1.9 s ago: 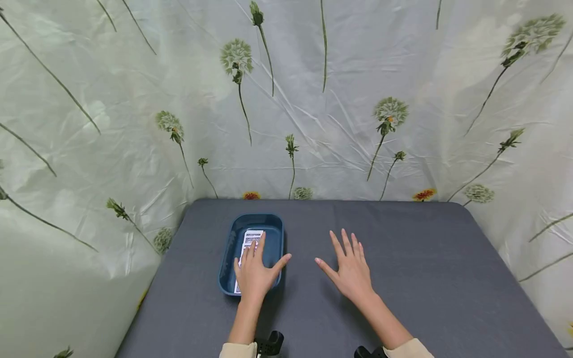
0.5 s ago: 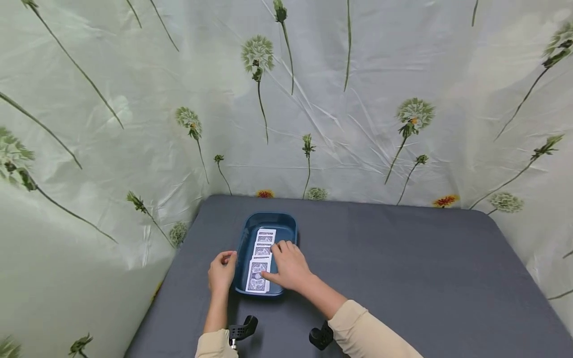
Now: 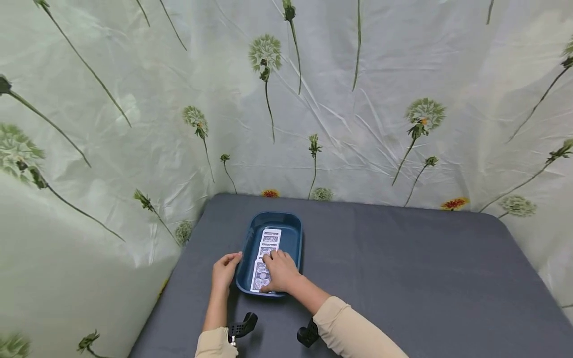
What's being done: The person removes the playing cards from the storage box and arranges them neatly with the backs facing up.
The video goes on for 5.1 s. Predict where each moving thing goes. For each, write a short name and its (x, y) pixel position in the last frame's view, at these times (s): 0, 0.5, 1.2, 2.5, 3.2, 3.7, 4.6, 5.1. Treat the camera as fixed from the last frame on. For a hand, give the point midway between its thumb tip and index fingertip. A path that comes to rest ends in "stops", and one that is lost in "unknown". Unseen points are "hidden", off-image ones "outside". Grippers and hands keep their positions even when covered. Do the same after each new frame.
blue-backed playing card: (261, 277) (261, 277) (260, 277) (261, 277) (261, 273) (260, 265) (332, 245) (326, 252)
right hand: (259, 277) (260, 277) (259, 277) (257, 278) (257, 275) (255, 267) (328, 245) (322, 254)

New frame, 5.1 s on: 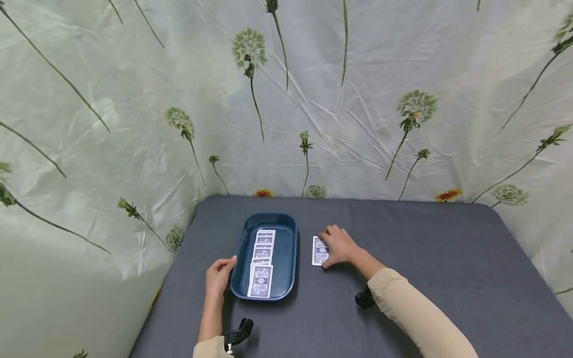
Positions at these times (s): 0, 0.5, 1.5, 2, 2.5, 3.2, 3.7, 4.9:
right hand: (317, 253) (312, 247) (250, 280) (253, 282) stops

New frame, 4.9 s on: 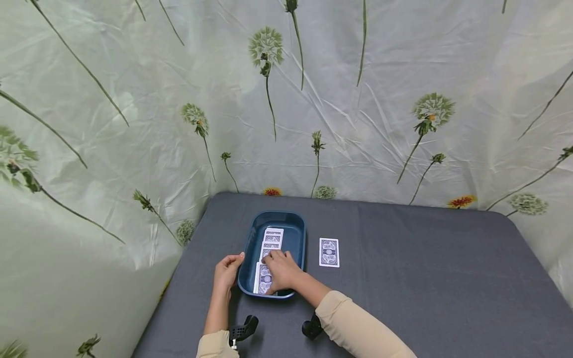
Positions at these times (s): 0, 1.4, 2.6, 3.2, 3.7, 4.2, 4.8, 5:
blue-backed playing card: (266, 278) (262, 271) (360, 244) (358, 253) stops
right hand: (260, 281) (256, 273) (355, 245) (354, 254) (350, 255) (351, 255) (340, 242) (321, 242)

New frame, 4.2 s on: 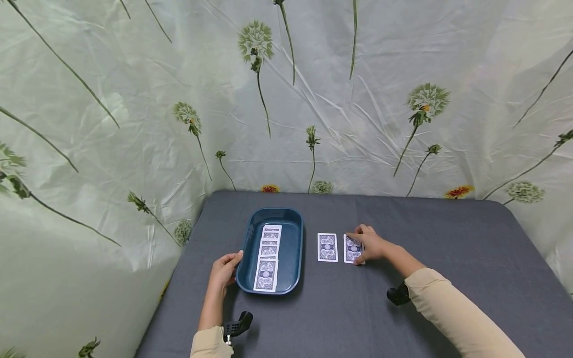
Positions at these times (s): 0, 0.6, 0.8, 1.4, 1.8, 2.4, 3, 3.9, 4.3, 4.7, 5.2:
right hand: (348, 250) (337, 237) (318, 238) (265, 273) (267, 275) (265, 275) (264, 275) (267, 273) (266, 274) stops

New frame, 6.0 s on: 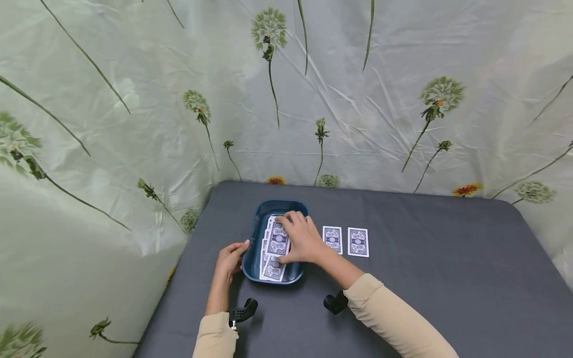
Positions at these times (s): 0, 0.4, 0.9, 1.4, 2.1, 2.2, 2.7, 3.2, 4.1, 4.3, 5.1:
blue-backed playing card: (279, 238) (340, 225) (393, 242) (384, 244) stops
blue-backed playing card: (275, 266) (275, 266) (275, 266) (275, 266) (275, 266) (275, 266) (275, 266) (274, 264) (273, 265) (270, 265) (267, 254)
right hand: (274, 240) (337, 225) (390, 242) (381, 246) (339, 227) (326, 228) (279, 249) (274, 263) (273, 266) (272, 266) (267, 254)

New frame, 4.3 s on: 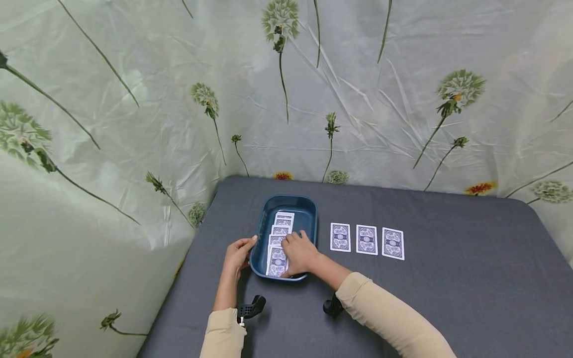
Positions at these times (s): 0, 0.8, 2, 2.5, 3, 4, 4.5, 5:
blue-backed playing card: (278, 262) (275, 251) (413, 238) (428, 252) (423, 248) stops
right hand: (279, 263) (275, 251) (418, 242) (431, 255) (421, 244) (295, 237) (274, 259) (275, 261)

